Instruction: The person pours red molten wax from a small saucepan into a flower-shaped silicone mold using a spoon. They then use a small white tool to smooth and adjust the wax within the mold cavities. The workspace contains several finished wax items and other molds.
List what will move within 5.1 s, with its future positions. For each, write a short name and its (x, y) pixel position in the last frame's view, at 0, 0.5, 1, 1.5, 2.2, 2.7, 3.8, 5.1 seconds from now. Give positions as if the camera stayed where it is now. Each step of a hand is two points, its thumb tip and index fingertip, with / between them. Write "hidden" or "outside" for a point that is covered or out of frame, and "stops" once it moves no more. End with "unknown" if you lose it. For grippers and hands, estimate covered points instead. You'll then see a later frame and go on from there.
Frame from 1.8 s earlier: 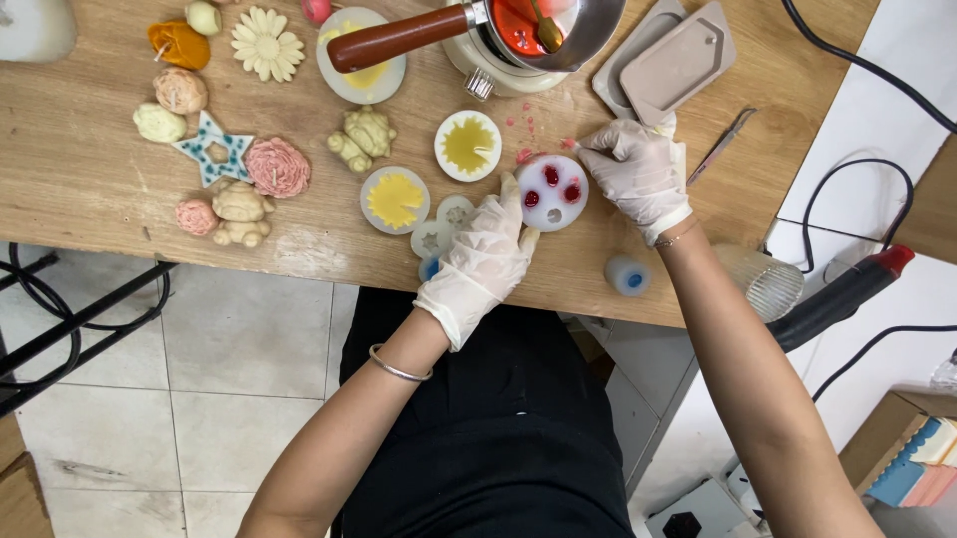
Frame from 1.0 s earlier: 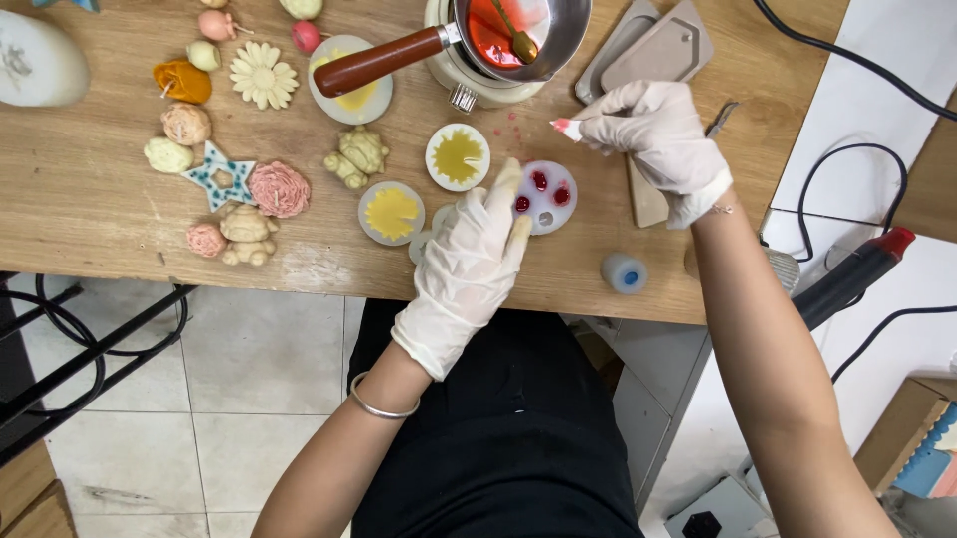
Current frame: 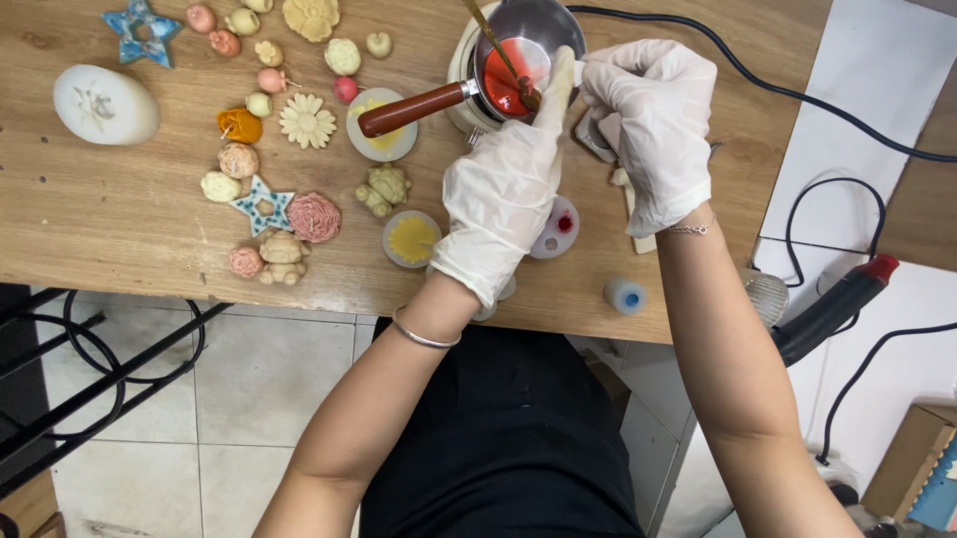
small white scraper tool: (580, 70) (591, 126) (536, 129) (526, 137) (527, 124) (523, 131) (528, 160) (531, 173)
left hand: (541, 135)/(550, 52) (517, 143)/(511, 83) (463, 225)/(463, 197) (464, 228)/(461, 205) (461, 229)/(460, 206) (459, 231)/(460, 212) (512, 240)/(509, 198) (533, 236)/(508, 189)
right hand: (587, 72)/(584, 74) (609, 118)/(608, 122) (537, 132)/(542, 127) (531, 137)/(534, 134) (527, 129)/(535, 127) (532, 142)/(525, 136) (540, 162)/(538, 153) (544, 165)/(530, 164)

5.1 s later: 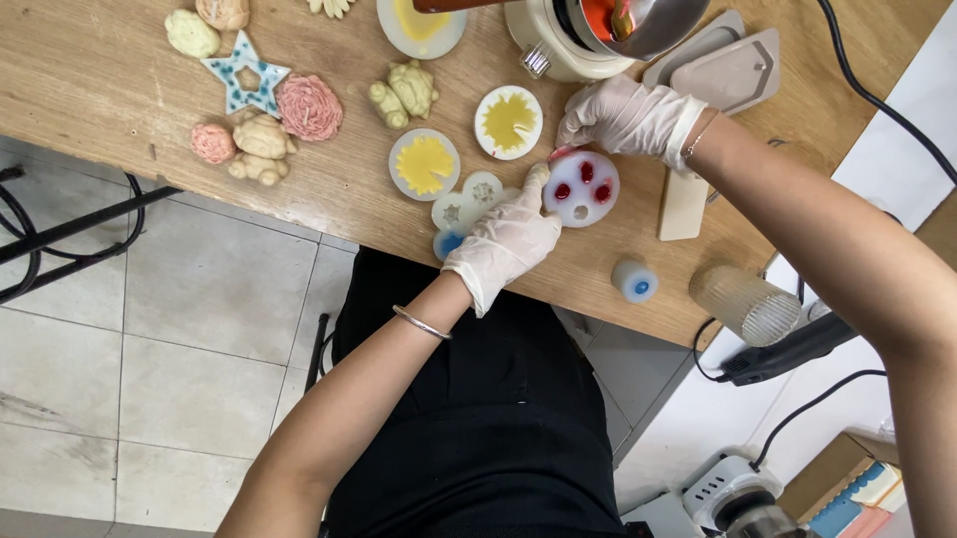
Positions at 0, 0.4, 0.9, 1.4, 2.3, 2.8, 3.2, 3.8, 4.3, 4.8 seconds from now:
small white scraper tool: (564, 148) (566, 147) (612, 130) (659, 34) (685, 60) (638, 154) (601, 147) (590, 148) (566, 155) (591, 152)
left hand: (555, 220)/(537, 160) (555, 220)/(537, 160) (554, 233)/(546, 169) (609, 166)/(652, 54) (616, 98)/(605, 30) (549, 218)/(552, 176) (573, 212)/(553, 151) (578, 204)/(554, 142) (579, 210)/(555, 143) (562, 217)/(552, 152)
right hand: (580, 142)/(566, 137) (579, 134)/(564, 138) (623, 128)/(616, 127) (662, 39)/(676, 31) (694, 82)/(709, 85) (660, 157)/(663, 155) (615, 146)/(618, 137) (602, 147)/(597, 137) (596, 164)/(572, 145) (608, 147)/(607, 140)

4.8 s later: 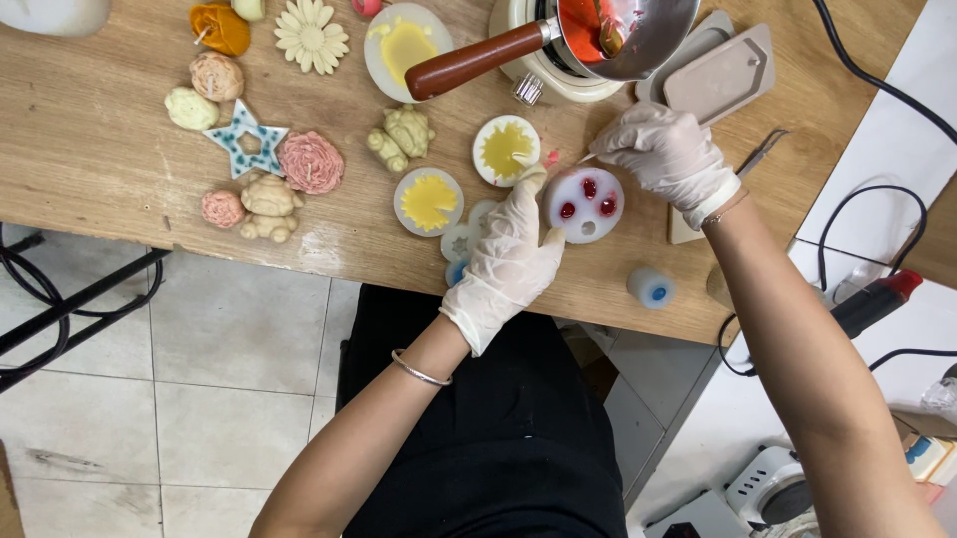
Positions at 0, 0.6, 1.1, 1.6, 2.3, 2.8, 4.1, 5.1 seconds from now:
small white scraper tool: (585, 158) (552, 136) (541, 141) (543, 157) (647, 64) (612, 282) (607, 334) (581, 318)
left hand: (562, 231)/(544, 168) (564, 232)/(539, 161) (574, 232)/(533, 176) (586, 214)/(537, 165) (624, 106)/(611, 15) (503, 251)/(502, 240) (541, 268)/(540, 262) (582, 277)/(681, 241)
right hand: (602, 152)/(600, 145) (565, 142)/(568, 132) (557, 142)/(556, 133) (552, 161)/(553, 153) (660, 78)/(666, 67) (612, 289)/(620, 291) (604, 343)/(605, 342) (586, 340)/(576, 324)

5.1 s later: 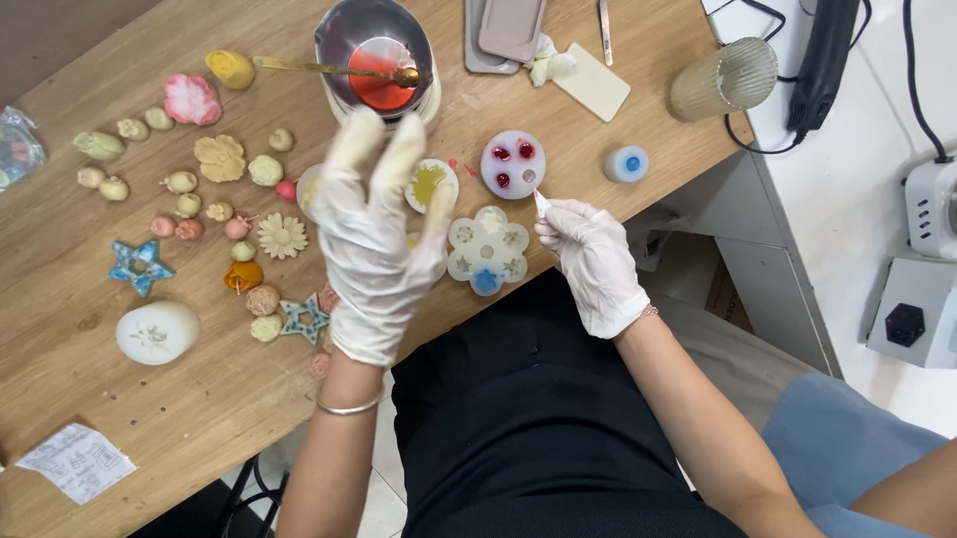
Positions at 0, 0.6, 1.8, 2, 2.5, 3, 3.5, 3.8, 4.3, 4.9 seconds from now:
small white scraper tool: (540, 199) (537, 213) hidden hidden hidden hidden hidden (472, 160) (425, 70) (446, 75)
white round mold with olive-yellow wax: (432, 185) (437, 183) (415, 187) (412, 181) hidden hidden hidden (400, 177) stops
left hand: (439, 185)/(410, 127) (465, 202)/(413, 150) (448, 212)/(405, 156) (444, 208)/(412, 164) (443, 174)/(426, 139) (444, 173)/(433, 134) (446, 173)/(444, 137) (462, 204)/(455, 143) (382, 125)/(378, 66) (407, 157)/(387, 109)
right hand: (555, 209)/(544, 206) (553, 220)/(542, 219) (474, 184)/(474, 184) (469, 179)/(470, 175) (475, 169)/(475, 162) (468, 165)/(474, 173) (458, 153)/(462, 159) (468, 164)/(470, 165) (431, 87)/(438, 70) (460, 96)/(471, 94)

